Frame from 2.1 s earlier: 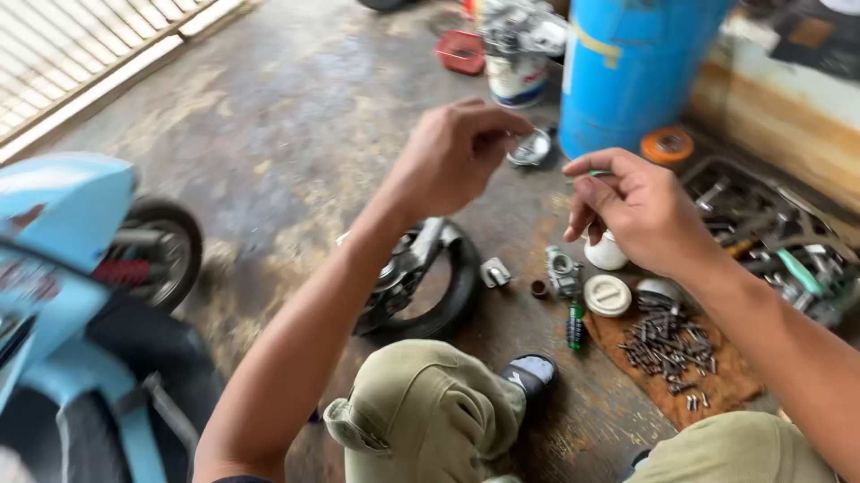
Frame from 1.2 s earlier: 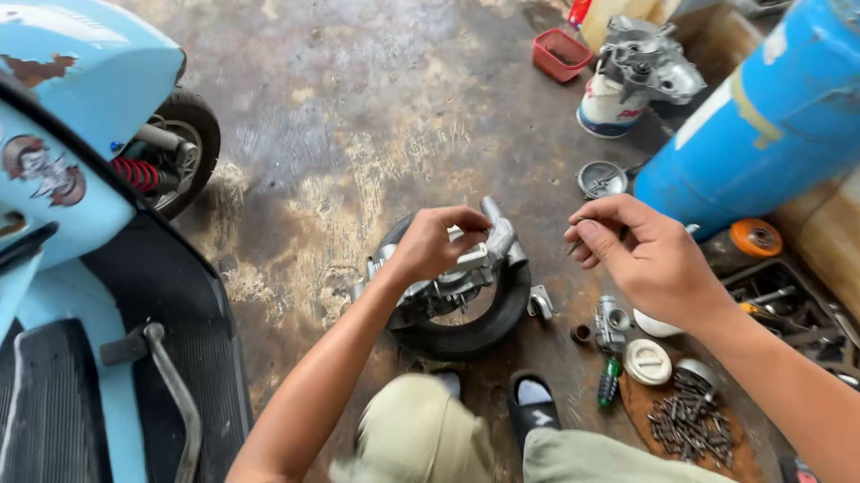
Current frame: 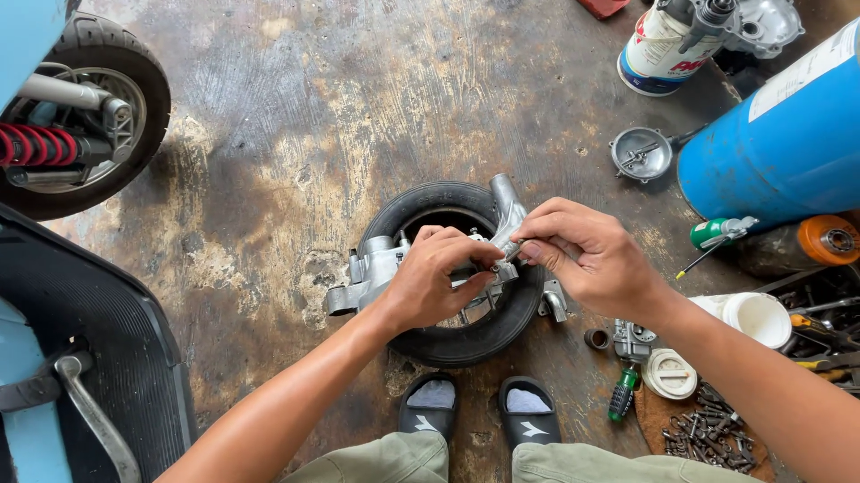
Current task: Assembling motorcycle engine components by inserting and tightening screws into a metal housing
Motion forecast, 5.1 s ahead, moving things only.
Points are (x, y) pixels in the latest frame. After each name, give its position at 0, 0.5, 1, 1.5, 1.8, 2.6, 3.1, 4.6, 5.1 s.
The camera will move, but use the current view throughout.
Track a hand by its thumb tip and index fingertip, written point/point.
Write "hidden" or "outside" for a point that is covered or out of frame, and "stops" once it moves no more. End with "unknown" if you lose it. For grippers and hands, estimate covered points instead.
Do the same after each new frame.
small L-shaped hex key: (517, 251) (504, 259) (500, 267) (502, 267) (504, 256) (516, 263) hidden (512, 263) (511, 272)
small metal screw: (503, 262) (499, 267) (500, 275) (502, 278) (502, 276) (500, 276) hidden hidden (507, 287)
left hand: (492, 275)/(502, 258) (493, 279)/(499, 249) (498, 284)/(499, 254) (498, 285)/(502, 268) (492, 281)/(505, 267) (499, 278)/(505, 273) (502, 277)/(507, 275) (503, 287)/(510, 265) (497, 302)/(507, 259)
right hand: (527, 242)/(516, 243) (511, 253)/(500, 257) (505, 264)/(496, 266) (507, 263)/(491, 256) (510, 262)/(501, 247) (505, 283)/(503, 248) (493, 253)/(505, 263) (514, 266)/(517, 260) (514, 261)/(533, 259)

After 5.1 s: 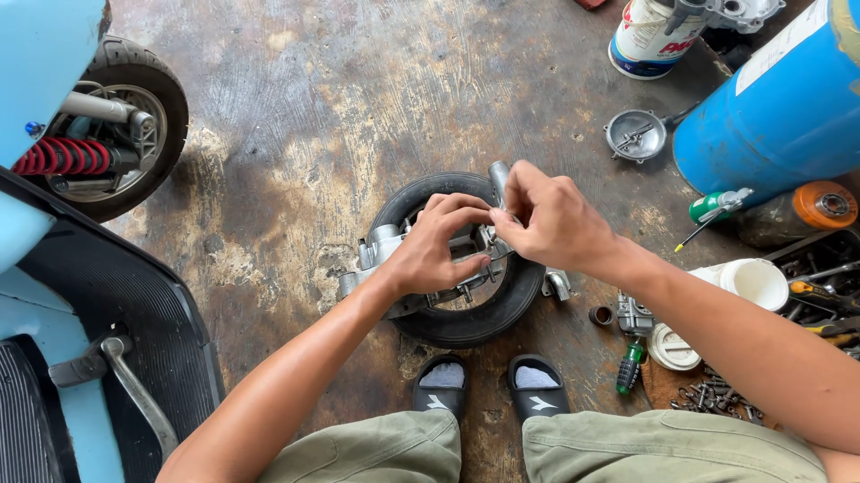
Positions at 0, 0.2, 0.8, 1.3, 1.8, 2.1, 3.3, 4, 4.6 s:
left hand: (486, 262)/(494, 222) (475, 276)/(485, 202) (471, 272)/(473, 208) stops
right hand: (497, 218)/(514, 214) (507, 241)/(498, 232) (484, 203)/(508, 233) (500, 219)/(502, 221) (510, 242)/(495, 235) (483, 222)/(505, 238) (508, 226)/(488, 228) (484, 204)/(509, 224) (484, 216)/(532, 240)

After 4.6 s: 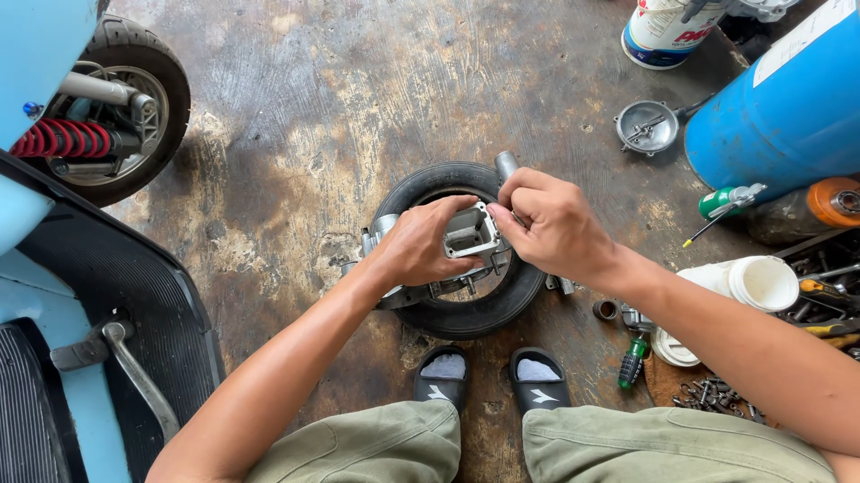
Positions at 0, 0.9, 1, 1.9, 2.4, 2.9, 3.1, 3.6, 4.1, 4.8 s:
small L-shaped hex key: (501, 214) (507, 202) (520, 199) (502, 207) (505, 216) (503, 211) (508, 214) (512, 224) (503, 210) (512, 224)
right hand: (490, 209)/(539, 233) (505, 213)/(485, 203) (510, 215)/(501, 206) (495, 193)/(498, 177) (497, 224)/(545, 233) (493, 194)/(486, 181) (505, 214)/(511, 206) (512, 235)/(505, 225) (503, 216)/(496, 201) (509, 241)/(505, 228)

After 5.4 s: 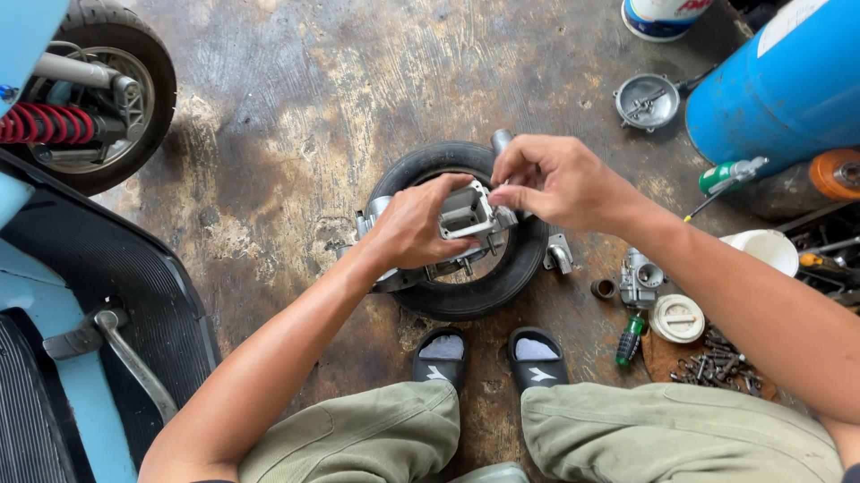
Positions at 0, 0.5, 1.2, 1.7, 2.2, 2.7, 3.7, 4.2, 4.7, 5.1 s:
small L-shaped hex key: (500, 190) (510, 202) (491, 192) (480, 183) (493, 196) (504, 196) (493, 200) (492, 192) (492, 183) (487, 184)
left hand: (469, 242)/(471, 177) (466, 243)/(467, 179) (467, 241)/(469, 176) (482, 233)/(486, 193) (483, 219)/(488, 214) (486, 213)/(491, 211) (483, 220)/(479, 211) stops
right hand: (496, 197)/(503, 186) (519, 208)/(503, 204) (491, 193)/(510, 194) (497, 189)/(545, 208) (496, 198)/(507, 173) (521, 202)/(489, 192) (508, 202)/(503, 200) (487, 187)/(497, 198) (495, 185)/(485, 183) (492, 187)/(484, 182)

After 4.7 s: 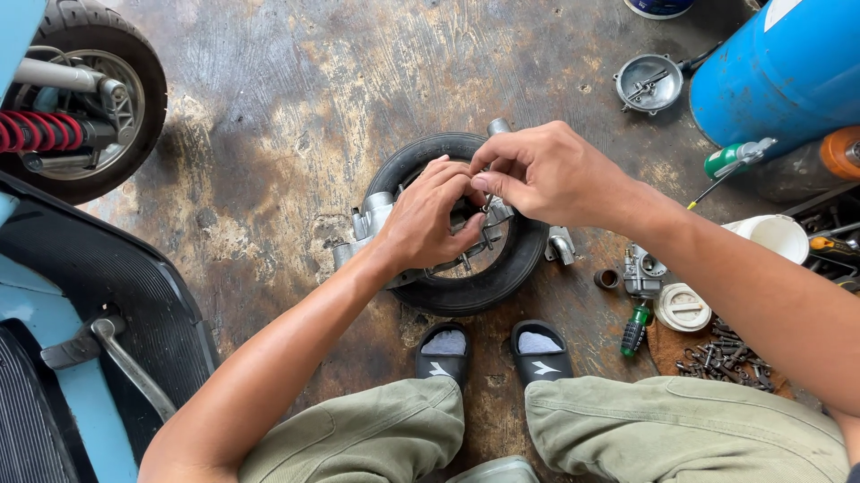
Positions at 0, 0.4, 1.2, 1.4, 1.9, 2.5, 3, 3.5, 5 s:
small L-shaped hex key: (485, 174) (480, 175) (482, 190) (482, 195) (481, 190) hidden hidden hidden (483, 175)
right hand: (489, 176)/(478, 174) (486, 178)/(477, 174) (492, 173)/(517, 192) (490, 197)/(494, 198) (485, 190)/(497, 195) (474, 182)/(496, 193) (477, 173)/(497, 190) (480, 170)/(500, 192) (484, 181)/(488, 188)

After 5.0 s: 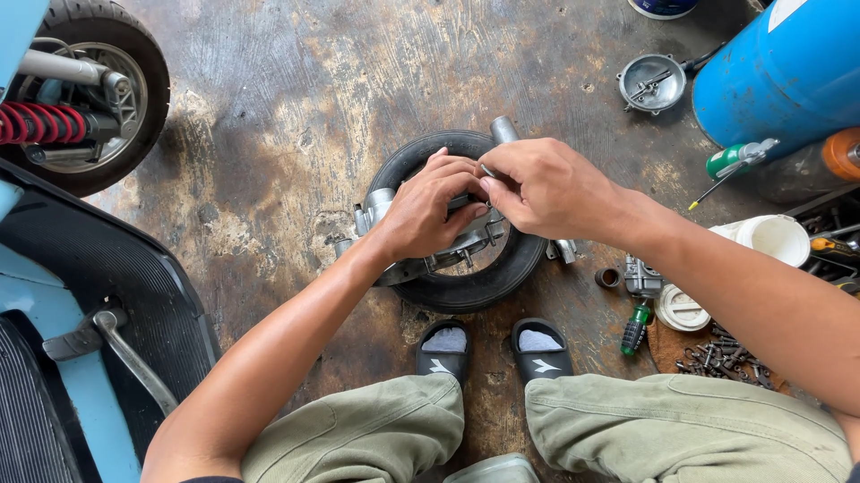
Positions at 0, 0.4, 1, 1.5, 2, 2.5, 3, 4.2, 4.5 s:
metal intake elbow with flange: (563, 251) (563, 251) (563, 251) (572, 233) (528, 177) (523, 181) (517, 181) (506, 179) (509, 179)
right hand: (488, 177)/(492, 185) (487, 181)/(476, 170) (559, 195)/(563, 191) (576, 253)/(585, 232) (534, 209)/(528, 179) (534, 211)/(525, 185) (531, 209)/(525, 184) (533, 205)/(528, 178) (532, 203)/(527, 176)

